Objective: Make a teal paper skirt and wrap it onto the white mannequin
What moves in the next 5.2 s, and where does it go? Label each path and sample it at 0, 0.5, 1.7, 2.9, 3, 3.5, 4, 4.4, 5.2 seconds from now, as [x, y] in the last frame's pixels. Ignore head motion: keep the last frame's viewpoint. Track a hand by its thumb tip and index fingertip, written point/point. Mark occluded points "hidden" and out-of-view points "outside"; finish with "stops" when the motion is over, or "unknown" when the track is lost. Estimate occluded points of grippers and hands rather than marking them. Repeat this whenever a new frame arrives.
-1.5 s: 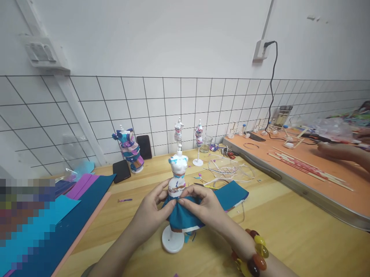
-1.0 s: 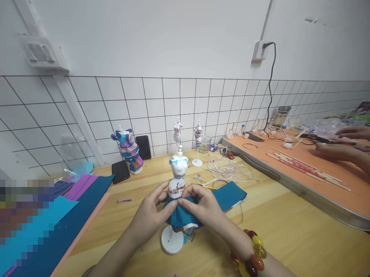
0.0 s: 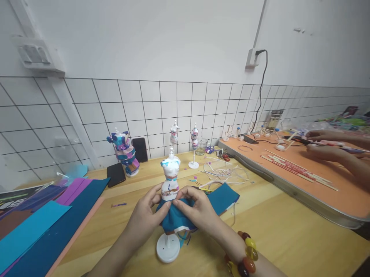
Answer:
teal paper skirt strip: [185, 216] [185, 214] [185, 217] [182, 217] [183, 217] [180, 220] [179, 217] [179, 217] [175, 221]
right hand: [175, 201]/[176, 202] [175, 201]/[174, 202] [175, 203]/[172, 203] [173, 203]/[176, 204] [173, 203]/[177, 203] [171, 203]/[181, 201] [172, 202]/[176, 199] [174, 204]/[177, 205] [170, 209]/[168, 211]

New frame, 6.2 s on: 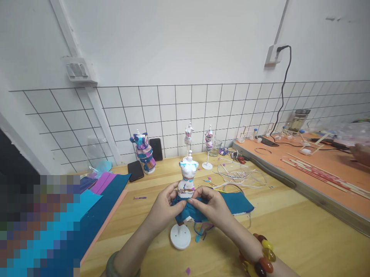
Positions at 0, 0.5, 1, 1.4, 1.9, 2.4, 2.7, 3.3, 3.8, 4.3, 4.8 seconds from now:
white mini mannequin on stand: [186, 187] [186, 188] [184, 187] [184, 188] [181, 185] [180, 188] [176, 187] [172, 183] [180, 189] stops
teal paper skirt strip: [195, 213] [195, 214] [193, 215] [193, 215] [193, 212] [193, 214] [210, 201] [195, 199] [189, 216] [188, 219] [188, 220]
left hand: [190, 201]/[189, 182] [189, 200]/[189, 182] [189, 197]/[186, 182] [187, 197]/[182, 179] [186, 197]/[186, 188] [186, 197]/[184, 189] [185, 194]/[181, 189] [178, 191]/[177, 186] [185, 201]/[185, 192] stops
right hand: [189, 199]/[193, 201] [190, 200]/[193, 202] [187, 202]/[191, 202] [186, 201]/[190, 201] [189, 202]/[188, 201] [190, 202]/[191, 199] [187, 216]/[180, 210] [181, 225]/[175, 226] [190, 201]/[192, 203] [188, 203]/[194, 204] [186, 204]/[185, 197]

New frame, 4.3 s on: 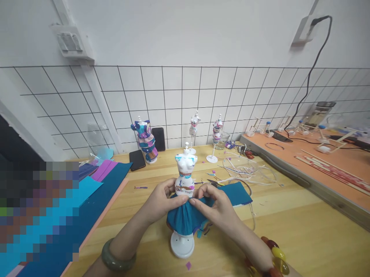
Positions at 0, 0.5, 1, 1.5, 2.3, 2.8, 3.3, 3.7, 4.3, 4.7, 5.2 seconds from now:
white mini mannequin on stand: [185, 185] [186, 185] [186, 186] [187, 182] [184, 183] [185, 184] [187, 185] [187, 185] [180, 177] stops
teal paper skirt strip: [191, 215] [191, 217] [192, 218] [194, 212] [193, 216] [195, 216] [195, 215] [194, 214] [193, 204] [188, 195] [189, 198]
left hand: [189, 197]/[189, 186] [189, 197]/[191, 186] [189, 198]/[193, 183] [189, 196]/[191, 181] [189, 197]/[188, 180] [189, 199]/[189, 181] [190, 200]/[192, 184] [189, 198]/[192, 182] [187, 189]/[185, 179] [185, 182]/[182, 177] [187, 185]/[183, 177]
right hand: [192, 199]/[199, 201] [190, 200]/[189, 191] [190, 201]/[189, 193] [193, 197]/[189, 188] [195, 201]/[191, 203] [195, 202]/[192, 205] [194, 201]/[194, 203] [195, 199]/[196, 201] [198, 197]/[196, 190] [192, 206]/[188, 197] [202, 206]/[192, 204]

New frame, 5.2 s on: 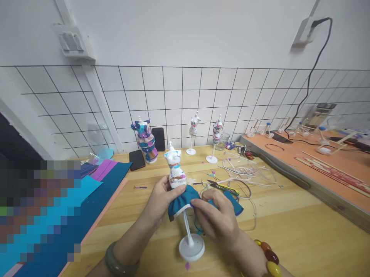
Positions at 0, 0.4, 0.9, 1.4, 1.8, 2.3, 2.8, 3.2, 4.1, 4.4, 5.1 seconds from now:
white mini mannequin on stand: [177, 178] [172, 173] [184, 185] [184, 186] [186, 186] stops
teal paper skirt strip: [188, 198] [188, 196] [188, 217] [190, 221] [191, 221] [192, 222] [193, 220] stops
left hand: [186, 185]/[183, 177] [179, 180]/[178, 175] [188, 200]/[192, 184] [187, 200]/[189, 179] [190, 204]/[190, 180] [189, 204]/[189, 180] [188, 200]/[188, 177] [188, 197]/[181, 168] [188, 199]/[187, 175] [191, 200]/[188, 177] [188, 197]/[185, 174]
right hand: [201, 206]/[192, 204] [195, 215]/[185, 215] [193, 199]/[191, 196] [191, 204]/[191, 207] [192, 204]/[192, 206] [193, 204]/[191, 205] [195, 202]/[194, 204] [195, 202]/[195, 205] [193, 200]/[194, 200] stops

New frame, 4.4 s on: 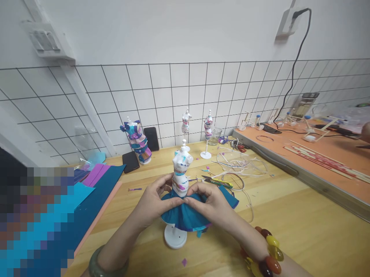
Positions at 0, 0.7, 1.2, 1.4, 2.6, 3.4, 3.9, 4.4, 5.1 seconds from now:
teal paper skirt strip: [187, 216] [187, 216] [188, 218] [188, 216] [187, 221] [187, 220] [187, 219] [185, 222] [187, 225]
left hand: [183, 198]/[180, 175] [180, 195]/[176, 173] [183, 199]/[183, 173] [180, 199]/[180, 173] [178, 202]/[177, 176] [180, 204]/[179, 177] [182, 201]/[181, 181] [179, 202]/[180, 180] [181, 207]/[181, 179]
right hand: [185, 198]/[187, 199] [185, 198]/[186, 199] [185, 199]/[186, 199] [185, 199]/[186, 199] [185, 207]/[182, 208] [184, 202]/[185, 203] [186, 201]/[186, 201] [186, 208]/[181, 210] [185, 206]/[185, 206]

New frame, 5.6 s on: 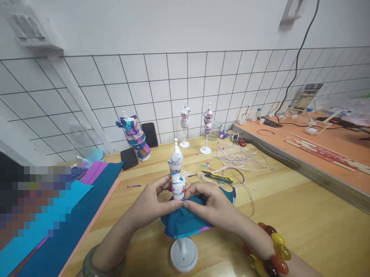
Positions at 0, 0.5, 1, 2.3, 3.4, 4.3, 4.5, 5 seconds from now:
left hand: [183, 202]/[184, 182] [179, 198]/[179, 174] [178, 205]/[181, 178] [181, 212]/[184, 185] [184, 206]/[189, 185] [179, 207]/[185, 182] stops
right hand: [185, 203]/[185, 203] [185, 202]/[185, 201] [183, 207]/[181, 207] [186, 208]/[181, 211] [184, 204]/[183, 205] [184, 203]/[182, 204] [185, 206]/[184, 207] [185, 205]/[182, 204]

